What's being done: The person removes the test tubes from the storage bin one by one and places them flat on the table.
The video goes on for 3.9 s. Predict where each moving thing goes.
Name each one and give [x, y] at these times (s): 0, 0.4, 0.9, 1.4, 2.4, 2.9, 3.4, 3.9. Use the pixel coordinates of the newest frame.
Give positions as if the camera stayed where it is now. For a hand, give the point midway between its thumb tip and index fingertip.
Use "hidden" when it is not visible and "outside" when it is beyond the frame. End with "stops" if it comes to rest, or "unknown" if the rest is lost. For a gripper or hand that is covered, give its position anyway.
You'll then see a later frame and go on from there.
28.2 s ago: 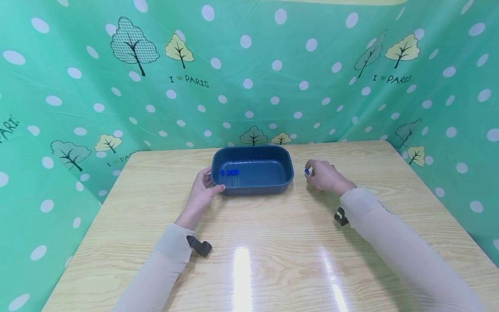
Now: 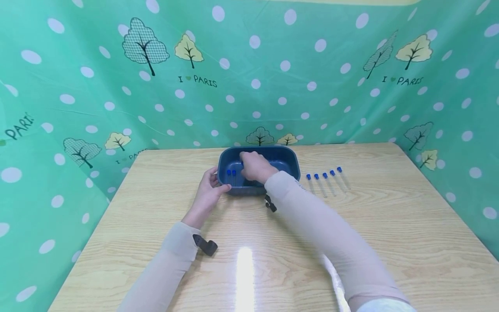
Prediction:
clear test tube with blue cap: [244, 172] [247, 169] [253, 167] [259, 166] [273, 165] [278, 166] [282, 166] [286, 166]
right hand: [238, 165] [241, 162] [245, 161] [253, 160] [266, 161] [272, 162] [276, 162] [281, 162]

